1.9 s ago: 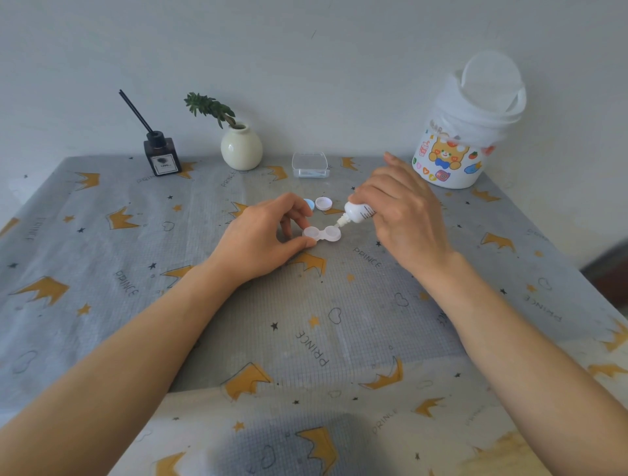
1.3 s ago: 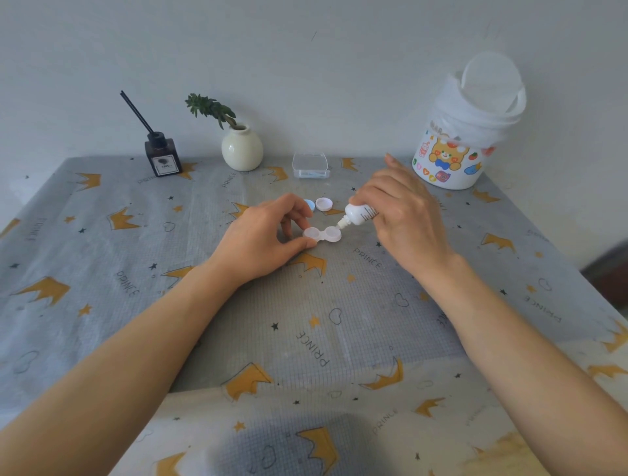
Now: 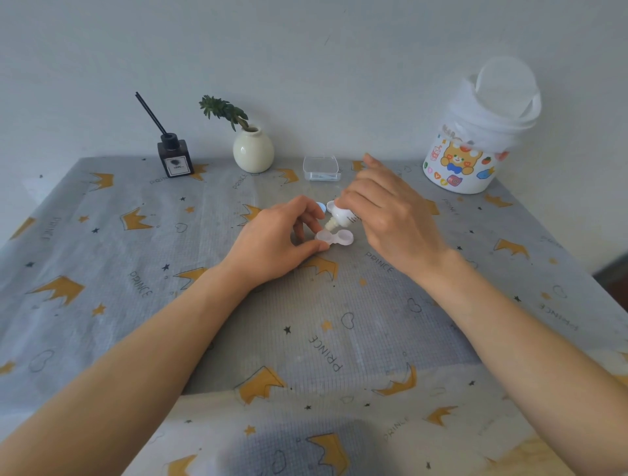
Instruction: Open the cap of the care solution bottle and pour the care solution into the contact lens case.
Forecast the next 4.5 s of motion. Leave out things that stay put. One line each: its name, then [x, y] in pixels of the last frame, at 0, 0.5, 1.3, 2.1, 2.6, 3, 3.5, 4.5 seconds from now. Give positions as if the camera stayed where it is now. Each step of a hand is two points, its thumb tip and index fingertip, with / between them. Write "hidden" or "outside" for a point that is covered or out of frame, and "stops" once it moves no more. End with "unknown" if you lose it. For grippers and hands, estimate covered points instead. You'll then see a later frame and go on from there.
white and green care solution bottle: [345, 215] [348, 215] [350, 214] [362, 213] [366, 197] [367, 190] [364, 193] [348, 209]
small white bottle cap: hidden hidden hidden hidden [284, 218] [284, 218] [291, 216] [312, 192]
left hand: [326, 244]/[320, 218] [326, 243]/[321, 217] [328, 244]/[321, 218] [328, 245]/[321, 219] [300, 198]/[306, 197] [277, 224]/[291, 207] [290, 218]/[292, 211] [310, 203]/[304, 190]
right hand: [380, 187]/[358, 200] [383, 187]/[363, 201] [389, 191]/[359, 198] [372, 222]/[361, 205] [352, 211]/[356, 185] [352, 204]/[357, 178] [345, 206]/[355, 178] [336, 220]/[340, 183]

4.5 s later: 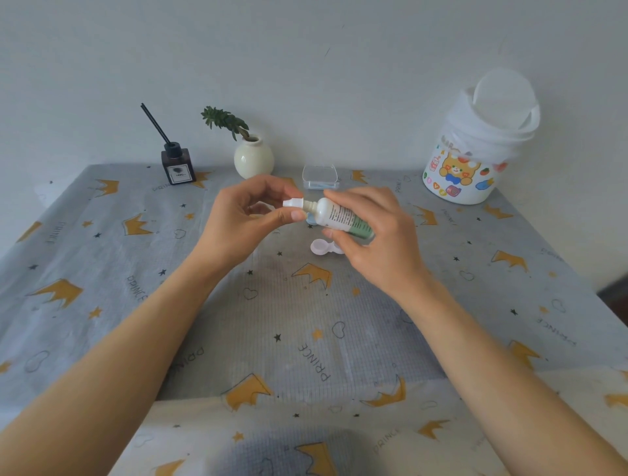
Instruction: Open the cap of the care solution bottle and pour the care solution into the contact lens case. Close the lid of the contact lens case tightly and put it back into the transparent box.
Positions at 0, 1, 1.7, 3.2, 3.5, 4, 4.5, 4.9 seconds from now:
white and green care solution bottle: [341, 218] [342, 219] [342, 219] [337, 221] [339, 224] [364, 196] [389, 154] [382, 152]
small white bottle cap: [293, 203] [303, 201] [306, 205] [304, 207] [304, 208] [362, 164] [397, 131] [389, 130]
left hand: [303, 212]/[297, 199] [301, 197]/[302, 188] [305, 211]/[308, 197] [304, 200]/[304, 208] [303, 202]/[304, 205] [293, 193]/[305, 190] [297, 208]/[305, 202] [295, 207]/[303, 200]
right hand: [330, 228]/[334, 193] [326, 231]/[333, 195] [329, 232]/[334, 197] [324, 234]/[329, 197] [317, 237]/[326, 201] [350, 201]/[361, 180] [377, 154]/[387, 147] [372, 152]/[381, 149]

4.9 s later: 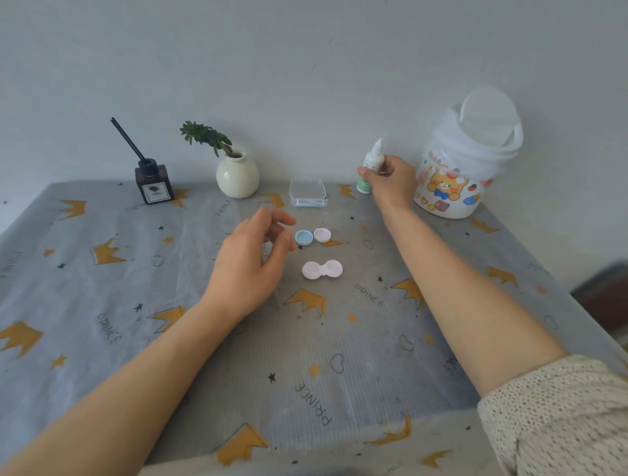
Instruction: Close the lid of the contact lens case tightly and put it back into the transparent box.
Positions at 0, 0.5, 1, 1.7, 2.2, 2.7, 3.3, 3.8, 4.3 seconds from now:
blue lens case lid: [303, 237] [303, 237] [303, 237] [305, 237] [305, 238] [302, 216] [290, 226] [306, 252] [312, 266]
pale pink lens case lid: [322, 235] [322, 235] [322, 235] [323, 234] [323, 234] [336, 215] [348, 231] [345, 245] [337, 264]
left hand: [286, 231]/[295, 223] [289, 232]/[294, 223] [295, 233]/[299, 226] [310, 245]/[298, 223] [310, 243]/[302, 231] [309, 219]/[300, 212] [303, 232]/[289, 226] [312, 263]/[312, 243] [318, 275]/[315, 257]
right hand: [361, 168]/[369, 164] [359, 172]/[376, 163] [345, 202]/[356, 180] [320, 242]/[323, 226] [318, 240]/[324, 230] [332, 222]/[334, 212] [347, 238]/[345, 226] [342, 254]/[344, 239] [336, 273]/[334, 258]

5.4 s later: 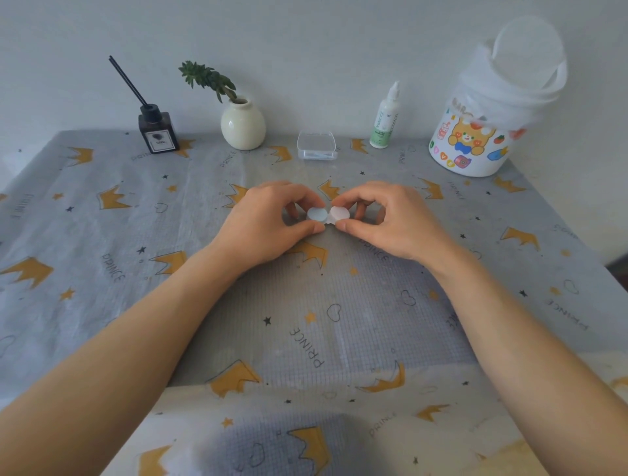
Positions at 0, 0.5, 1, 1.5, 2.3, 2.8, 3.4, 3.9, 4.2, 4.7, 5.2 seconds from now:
right hand: [337, 223]/[334, 207] [337, 224]/[333, 209] [341, 222]/[333, 191] [336, 224]/[335, 185] [340, 224]/[334, 192] [338, 222]/[337, 182] [340, 220]/[337, 180] [333, 221]/[335, 186] [340, 221]/[333, 183] [333, 224]/[339, 202] [333, 225]/[336, 202]

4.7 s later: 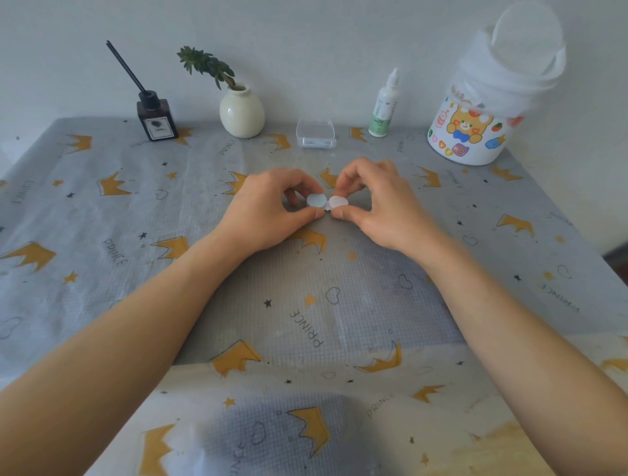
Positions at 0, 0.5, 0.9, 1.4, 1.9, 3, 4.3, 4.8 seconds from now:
left hand: [323, 208]/[320, 194] [321, 211]/[323, 195] [323, 208]/[324, 189] [320, 206]/[319, 183] [305, 200]/[317, 176] [314, 203]/[317, 181] [320, 209]/[317, 193] [325, 206]/[317, 191]

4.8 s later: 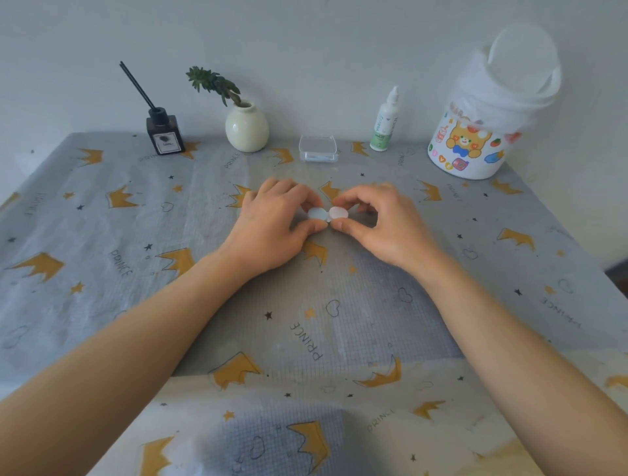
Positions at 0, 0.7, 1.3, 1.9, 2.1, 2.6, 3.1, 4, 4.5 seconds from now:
white double-well contact lens case: [328, 217] [348, 195] [356, 185] [344, 185] [339, 189] [341, 188] stops
blue lens case lid: [317, 214] [337, 191] [346, 181] [333, 183] [329, 186] [331, 184] stops
pale pink lens case lid: [338, 212] [359, 191] [367, 183] [354, 182] [349, 186] [351, 185] stops
transparent hinged plastic box: [318, 150] [321, 150] [316, 159] [316, 192] [317, 192] [320, 195] stops
left hand: [326, 219]/[319, 204] [316, 149]/[314, 138] [311, 175]/[310, 175] [311, 215]/[310, 211] [316, 207]/[312, 208] [317, 201]/[318, 192] [317, 196]/[317, 189] [324, 205]/[320, 197] [319, 195]/[316, 196]
right hand: [332, 222]/[333, 203] [355, 198]/[356, 185] [363, 191]/[365, 176] [352, 189]/[356, 167] [349, 193]/[353, 166] [349, 192]/[361, 160] stops

